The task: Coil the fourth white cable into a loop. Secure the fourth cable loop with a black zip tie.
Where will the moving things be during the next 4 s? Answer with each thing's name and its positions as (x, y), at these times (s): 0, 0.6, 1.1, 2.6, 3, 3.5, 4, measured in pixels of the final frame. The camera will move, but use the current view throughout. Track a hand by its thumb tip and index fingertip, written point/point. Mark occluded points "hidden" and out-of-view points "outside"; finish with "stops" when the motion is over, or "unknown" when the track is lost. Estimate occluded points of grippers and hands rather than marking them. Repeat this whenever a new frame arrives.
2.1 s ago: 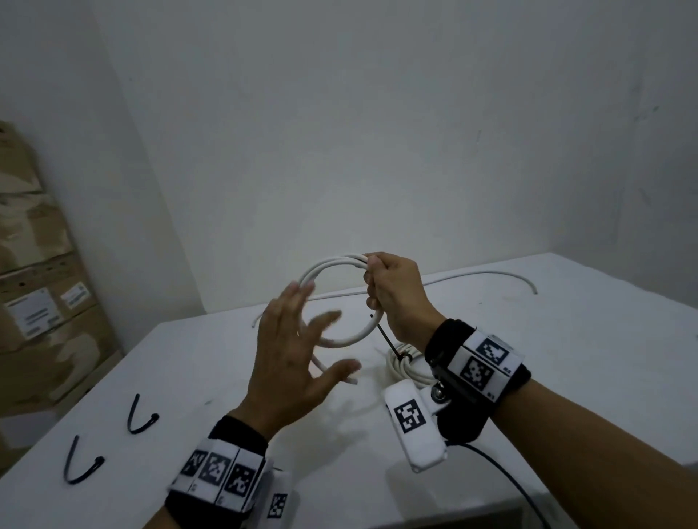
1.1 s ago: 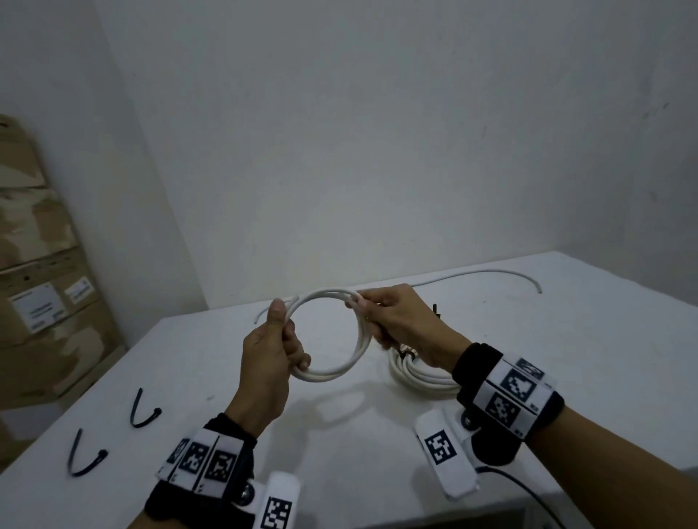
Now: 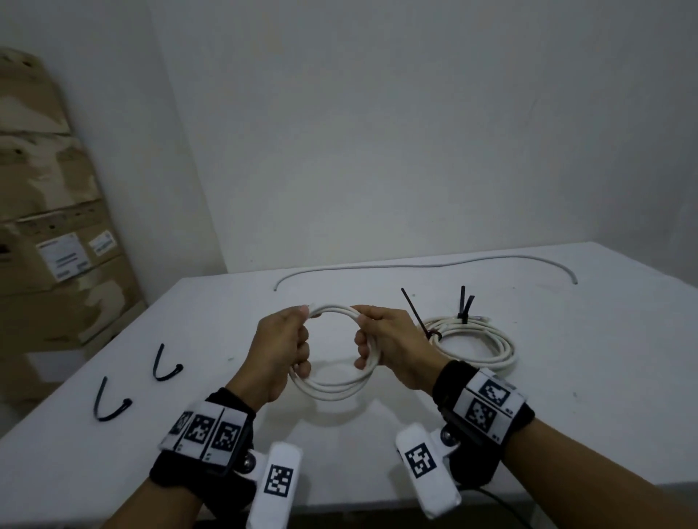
white cable: (334, 352) (115, 353) (62, 374) (352, 325) (345, 336) (347, 333) (340, 328)
black zip tie: (160, 373) (160, 373) (158, 368) (350, 270) (342, 285) (337, 291) (343, 286)
left hand: (306, 309)/(317, 317) (97, 298)/(80, 316) (47, 318)/(41, 330) (345, 273)/(342, 262) (343, 283)/(348, 284) (336, 283)/(337, 290) (342, 270)/(349, 276)
right hand: (358, 315)/(343, 312) (207, 329)/(204, 339) (169, 372)/(171, 366) (360, 315)/(357, 312) (366, 310)/(356, 298) (367, 328)/(365, 302) (359, 292)/(354, 298)

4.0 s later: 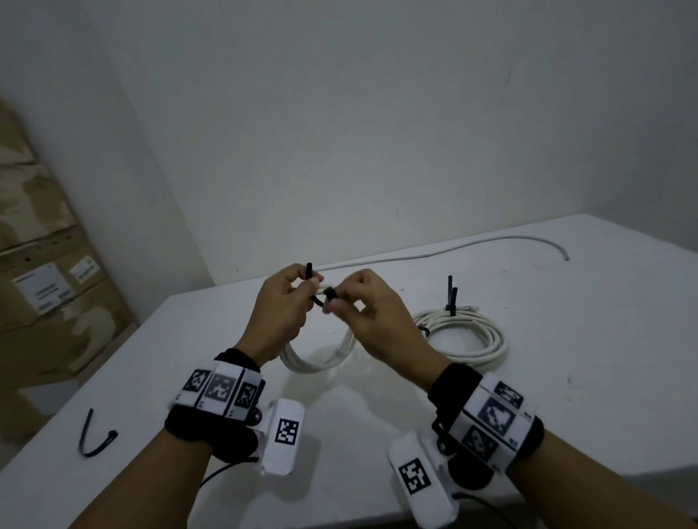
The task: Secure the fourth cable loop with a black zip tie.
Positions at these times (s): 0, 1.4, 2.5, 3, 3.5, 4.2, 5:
white cable: (317, 338) (334, 304) (354, 337) (373, 350) (395, 315) (377, 294) (376, 312)
black zip tie: (315, 294) (343, 259) (365, 258) (390, 275) (366, 226) (308, 241) (315, 266)
left hand: (314, 277)/(322, 282) (341, 254)/(349, 269) (362, 276)/(363, 293) (390, 283)/(379, 314) (377, 253)/(370, 267) (333, 256)/(336, 267) (337, 277)/(342, 289)
right hand: (329, 300)/(325, 306) (350, 253)/(356, 246) (374, 209)/(371, 217) (397, 236)/(399, 219) (397, 256)/(397, 274) (435, 270)/(407, 300) (420, 273)/(395, 306)

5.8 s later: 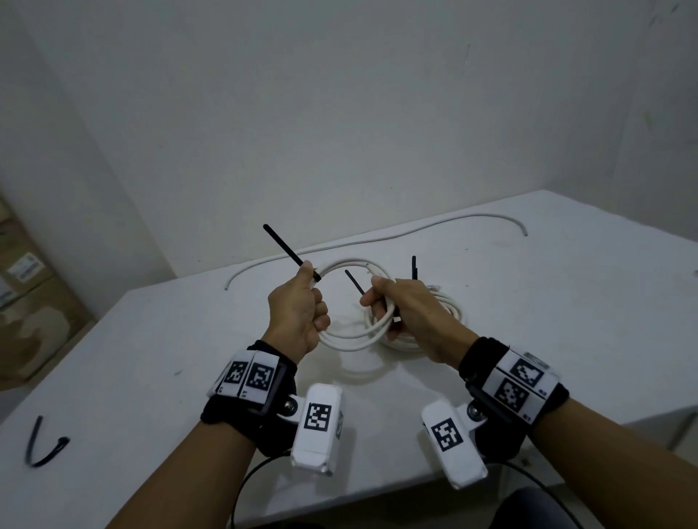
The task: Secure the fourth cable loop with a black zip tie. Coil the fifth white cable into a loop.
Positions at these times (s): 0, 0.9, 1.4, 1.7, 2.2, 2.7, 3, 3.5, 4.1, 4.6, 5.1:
white cable: (351, 304) (418, 310) (403, 314) stops
black zip tie: (291, 252) (350, 277) (361, 293) stops
off-white cable: (387, 238) (387, 238) (387, 238) (372, 233) (359, 238) (344, 165) (336, 109) (286, 164) (286, 230) (300, 236) (313, 235)
left hand: (310, 261)/(315, 279) (390, 297)/(375, 313) (359, 234)/(350, 246) (347, 231)/(340, 236) (338, 237)/(329, 234) (334, 168)/(336, 186) (261, 122)/(272, 135) (234, 168)/(263, 176) (252, 182)/(267, 190) (254, 189)/(273, 200) (263, 241)/(266, 228)
right hand: (373, 276)/(365, 302) (449, 294)/(448, 297) (426, 243)/(432, 245) (399, 229)/(398, 226) (390, 232)/(391, 233) (356, 163)/(353, 156) (409, 149)/(415, 153) (361, 204)/(354, 214) (267, 233)/(275, 219) (311, 197)/(332, 188) (313, 200)/(336, 209)

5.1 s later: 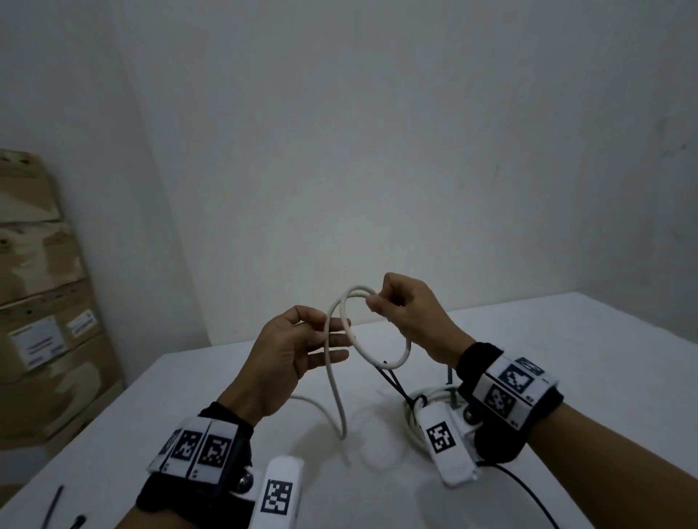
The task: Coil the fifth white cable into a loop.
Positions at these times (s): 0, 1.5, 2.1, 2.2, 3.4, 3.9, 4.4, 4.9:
off-white cable: (365, 330) (319, 322) (296, 338) (301, 347) (319, 362) (335, 358) (333, 355) (295, 310)
left hand: (320, 332)/(325, 321) (291, 291)/(280, 297) (260, 312)/(245, 319) (262, 319)/(253, 323) (289, 328)/(284, 334) (307, 317)/(318, 310) (314, 315)/(327, 322) (255, 288)/(269, 293)
right hand: (367, 298)/(388, 308) (362, 312)/(372, 342) (354, 333)/(356, 329) (345, 325)/(341, 323) (340, 317)/(325, 323) (356, 307)/(337, 315) (350, 304)/(332, 305) (327, 386)/(297, 421)

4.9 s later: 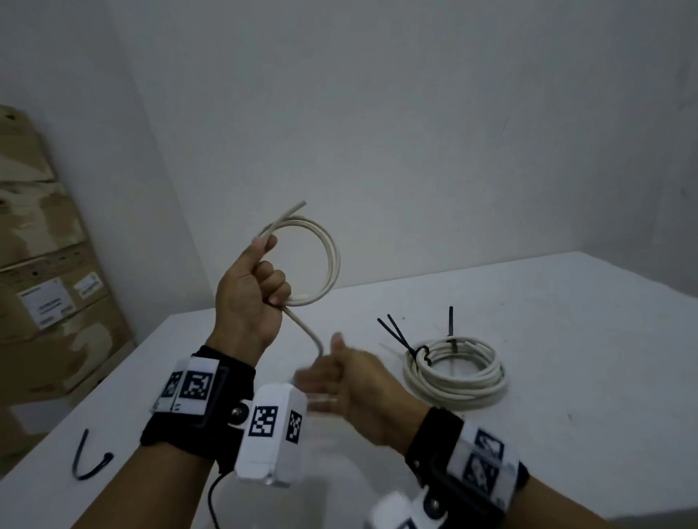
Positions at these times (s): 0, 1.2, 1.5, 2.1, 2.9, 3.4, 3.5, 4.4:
off-white cable: (301, 261) (322, 310) (320, 311) (327, 324) (312, 333) (306, 295) (309, 301) (319, 308)
left hand: (261, 239)/(275, 244) (289, 286)/(302, 291) (285, 287)/(295, 293) (295, 297)/(306, 303) (290, 295)/(300, 302) (267, 272)/(280, 278) (272, 279)/(284, 284) (282, 283)/(293, 288)
right hand: (335, 334)/(306, 366) (364, 269)/(320, 297) (336, 284)/(331, 297) (343, 304)/(352, 290) (350, 298)/(360, 298) (315, 336)/(309, 342) (321, 337)/(314, 329) (363, 302)/(354, 312)

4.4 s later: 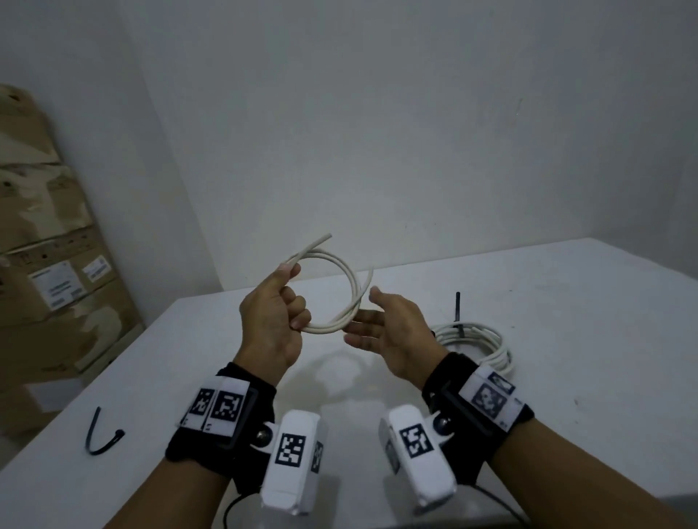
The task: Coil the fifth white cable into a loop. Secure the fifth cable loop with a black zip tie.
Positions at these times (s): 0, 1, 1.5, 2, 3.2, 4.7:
off-white cable: (325, 291) (296, 328) (267, 335) (97, 385) (140, 362) (319, 332)
black zip tie: (95, 446) (95, 446) (95, 446) (95, 446) (180, 300) (305, 291)
left hand: (288, 266)/(299, 271) (298, 276)/(296, 286) (249, 286)/(261, 293) (80, 332)/(43, 346) (124, 315)/(100, 328) (301, 283)/(317, 286)
right hand: (369, 286)/(361, 295) (320, 286)/(318, 289) (293, 296)/(295, 310) (181, 383)/(183, 391) (229, 303)/(230, 325) (328, 323)/(321, 313)

